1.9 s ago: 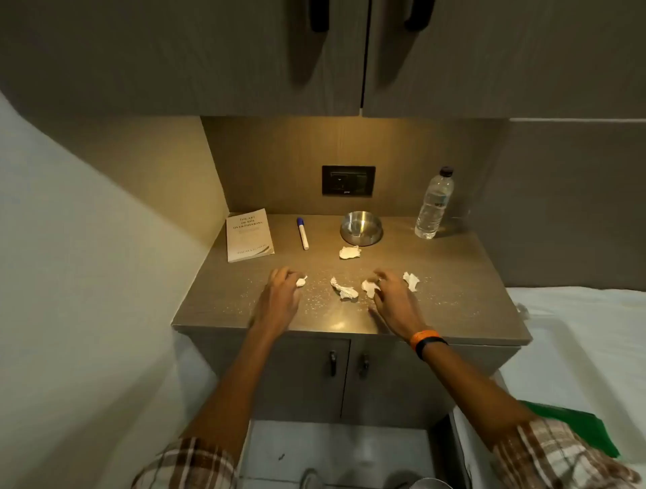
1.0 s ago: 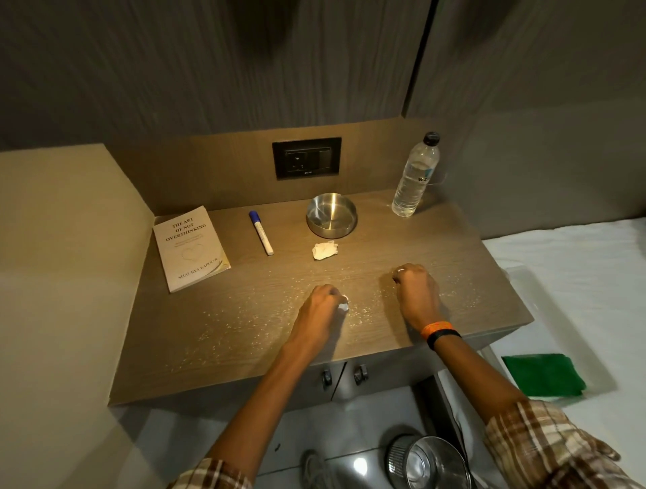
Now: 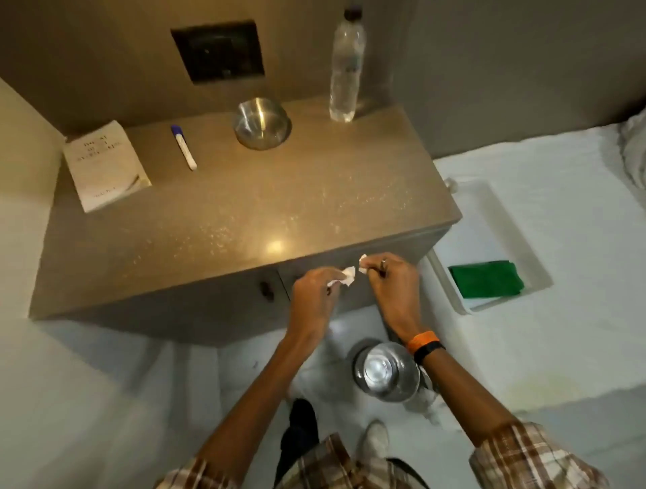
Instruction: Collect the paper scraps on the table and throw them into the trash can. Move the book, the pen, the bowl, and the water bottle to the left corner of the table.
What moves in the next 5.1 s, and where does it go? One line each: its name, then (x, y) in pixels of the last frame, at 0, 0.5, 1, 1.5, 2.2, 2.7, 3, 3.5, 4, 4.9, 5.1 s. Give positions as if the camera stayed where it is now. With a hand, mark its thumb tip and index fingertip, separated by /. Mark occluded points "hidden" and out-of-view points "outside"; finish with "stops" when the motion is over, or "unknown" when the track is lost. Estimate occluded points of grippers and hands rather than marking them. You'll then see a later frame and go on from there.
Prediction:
crumpled white paper scrap: (362, 263) (395, 366) hidden hidden hidden hidden hidden hidden hidden hidden hidden
crumpled white paper scrap: (346, 276) (385, 366) hidden hidden hidden hidden hidden hidden hidden hidden hidden
white paperback book: (105, 166) (105, 166) (105, 166) (105, 166) (105, 166) (75, 158) (68, 155) (68, 166) stops
white marker pen with blue cap: (184, 147) (184, 147) (184, 147) (184, 147) (184, 147) (184, 147) (184, 147) (184, 147) (176, 138) (62, 139) (35, 139)
round steel bowl: (262, 123) (262, 123) (262, 123) (262, 123) (262, 123) (262, 123) (262, 123) (262, 123) (252, 118) (109, 131) (76, 134)
left hand: (337, 291)/(345, 283) (387, 370)/(389, 367) (381, 371)/(379, 356) (361, 346)/(340, 311) (154, 224)/(118, 189) (84, 207)/(81, 182) (80, 206)/(77, 183) (188, 168)/(181, 150) (179, 163)/(179, 150) unknown
right hand: (378, 278)/(365, 272) (402, 366)/(394, 364) (395, 369)/(395, 360) (361, 336)/(363, 297) (160, 223)/(164, 185) (116, 183)/(116, 179) (106, 191)/(109, 179) (215, 159)/(217, 145) (240, 150)/(237, 146) unknown

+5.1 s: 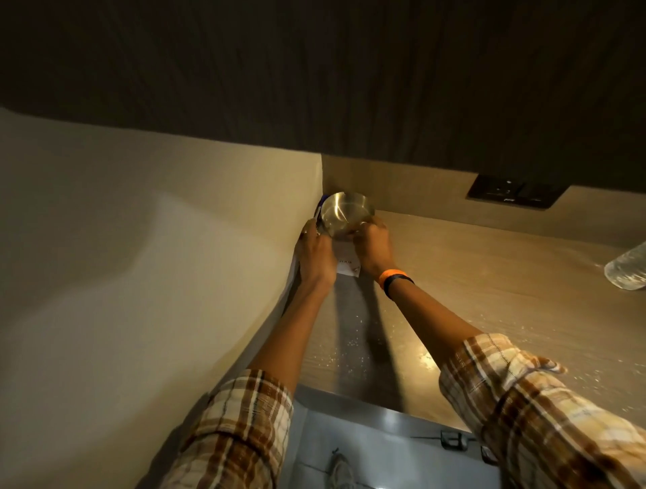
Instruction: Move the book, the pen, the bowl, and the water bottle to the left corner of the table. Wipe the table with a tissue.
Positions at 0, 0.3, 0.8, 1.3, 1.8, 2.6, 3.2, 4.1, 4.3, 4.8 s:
white marker pen with blue cap: (318, 211) (315, 226) stops
clear water bottle with black cap: (629, 267) (629, 267) (629, 267) (605, 250) (411, 211) (396, 211) stops
left hand: (325, 238)/(320, 223) (386, 272)/(374, 244) (613, 303)/(599, 258) (591, 269)/(584, 231) (405, 230)/(401, 206) (537, 295)/(520, 268) outside outside outside (402, 310)/(391, 283)
right hand: (359, 237)/(353, 232) (399, 267)/(410, 244) outside (590, 271)/(597, 253) (418, 234)/(423, 216) (544, 299)/(568, 280) outside outside outside (532, 380)/(505, 407)

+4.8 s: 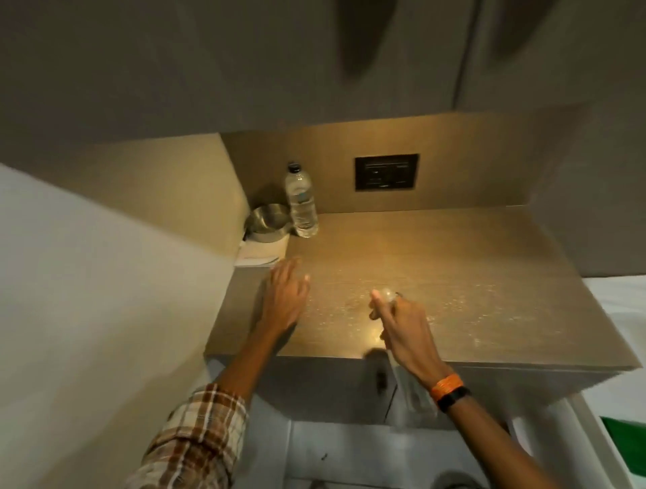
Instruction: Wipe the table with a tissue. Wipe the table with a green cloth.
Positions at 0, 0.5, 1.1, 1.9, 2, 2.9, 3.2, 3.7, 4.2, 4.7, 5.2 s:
small clear spray bottle: (406, 373) (383, 287) (462, 341) (621, 382) (625, 335) (586, 327) (589, 327) (592, 324) stops
folded green cloth: (626, 444) (626, 444) (626, 444) (626, 444) (626, 444) (626, 444) (626, 444) (626, 444) outside outside (570, 319)
left hand: (306, 277)/(299, 261) (263, 281)/(262, 265) (343, 264)/(340, 245) (505, 281)/(483, 256) (523, 281)/(498, 256) (567, 274)/(544, 245) (567, 280)/(544, 250) outside (630, 440)/(623, 422) outside (530, 299)/(521, 287)
right hand: (375, 293)/(372, 322) (377, 219)/(375, 245) (442, 252)/(440, 285) (611, 280)/(612, 322) (626, 250)/(625, 287) (608, 306)/(602, 307) (603, 315)/(612, 309) outside outside outside (569, 282)/(576, 263)

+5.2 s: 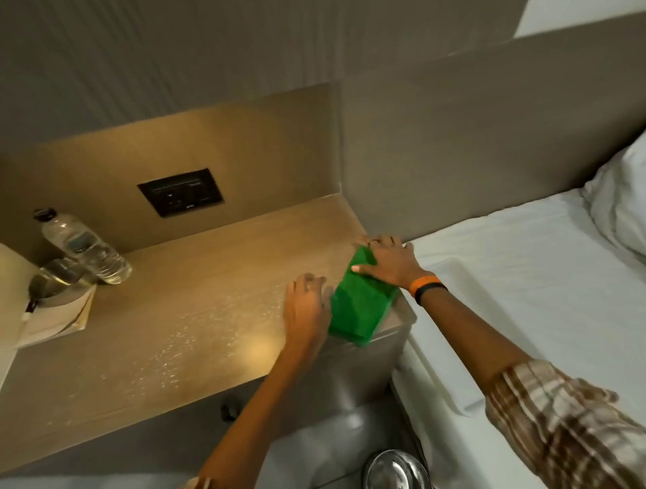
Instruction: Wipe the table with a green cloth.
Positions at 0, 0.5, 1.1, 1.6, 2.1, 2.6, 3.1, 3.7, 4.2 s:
folded green cloth: (363, 295) (352, 267) (328, 260) (279, 283) (289, 266) (218, 267) (287, 327) (255, 341) (180, 287)
left hand: (325, 288)/(321, 279) (251, 256)/(243, 238) (251, 256)/(244, 237) (250, 255)/(243, 238) (306, 255)/(304, 233) (230, 252)/(209, 243) (310, 319)/(297, 290) (66, 338)/(67, 316) (58, 337)/(56, 319)
right hand: (355, 262)/(364, 241) (327, 252)/(353, 240) (312, 262)/(313, 240) (250, 280)/(270, 255) (315, 277)/(331, 255) (306, 280)/(331, 254) (315, 274)/(329, 257) (221, 341)/(242, 308) (156, 287)/(161, 263)

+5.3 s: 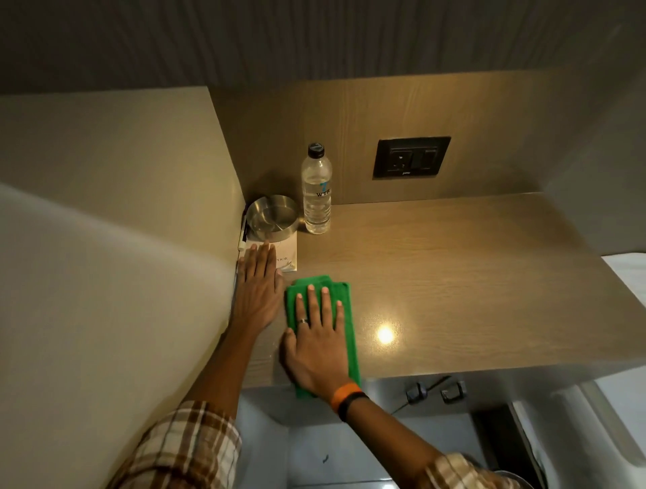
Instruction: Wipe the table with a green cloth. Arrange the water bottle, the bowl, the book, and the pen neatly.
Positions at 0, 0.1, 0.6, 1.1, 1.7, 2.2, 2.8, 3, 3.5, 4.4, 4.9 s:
folded green cloth: (322, 333) (319, 331) (309, 336) (278, 361) (337, 374) (534, 361) outside outside (636, 421) outside outside
left hand: (277, 273)/(269, 247) (281, 271)/(272, 246) (324, 317)/(306, 286) (283, 331)/(247, 323) (317, 376)/(300, 357) (547, 372)/(523, 337) outside outside outside/(636, 385) (601, 293)/(553, 247) (351, 246)/(320, 205)
right hand: (292, 326)/(304, 294) (290, 317)/(296, 290) (352, 304)/(360, 278) (326, 355)/(333, 337) (367, 389)/(364, 368) (623, 374)/(613, 350) outside outside outside (617, 290)/(626, 241) (364, 246)/(376, 205)

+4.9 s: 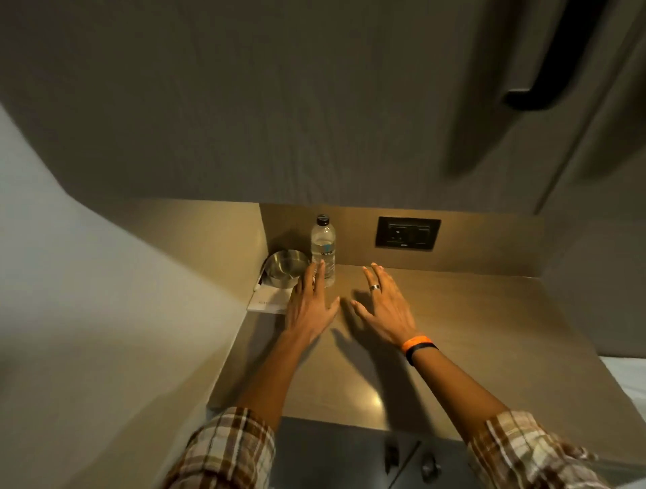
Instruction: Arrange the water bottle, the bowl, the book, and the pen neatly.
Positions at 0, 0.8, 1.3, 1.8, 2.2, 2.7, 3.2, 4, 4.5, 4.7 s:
white marker pen with blue cap: (259, 279) (259, 279) (259, 279) (259, 279) (259, 279) (259, 279) (259, 279) (259, 279) (259, 279) (266, 265)
round steel bowl: (286, 268) (286, 268) (286, 268) (286, 268) (286, 268) (286, 268) (329, 272) (424, 289) stops
clear water bottle with black cap: (323, 250) (409, 270) (514, 277) stops
left hand: (341, 298)/(321, 261) (406, 284)/(403, 271) (520, 293)/(504, 274) (525, 289)/(503, 269) (430, 327)/(416, 298) (294, 288)/(276, 264) (329, 288)/(324, 287) (432, 309)/(426, 299) (310, 292)/(301, 270) (281, 293)/(273, 270)
right hand: (352, 300)/(367, 267) (411, 283)/(418, 270) (518, 288)/(524, 278) (528, 291)/(536, 279) (440, 325)/(450, 296) (308, 290)/(310, 272) (346, 289)/(342, 289) (436, 304)/(434, 303) (336, 303)/(337, 294) (286, 311)/(294, 298)

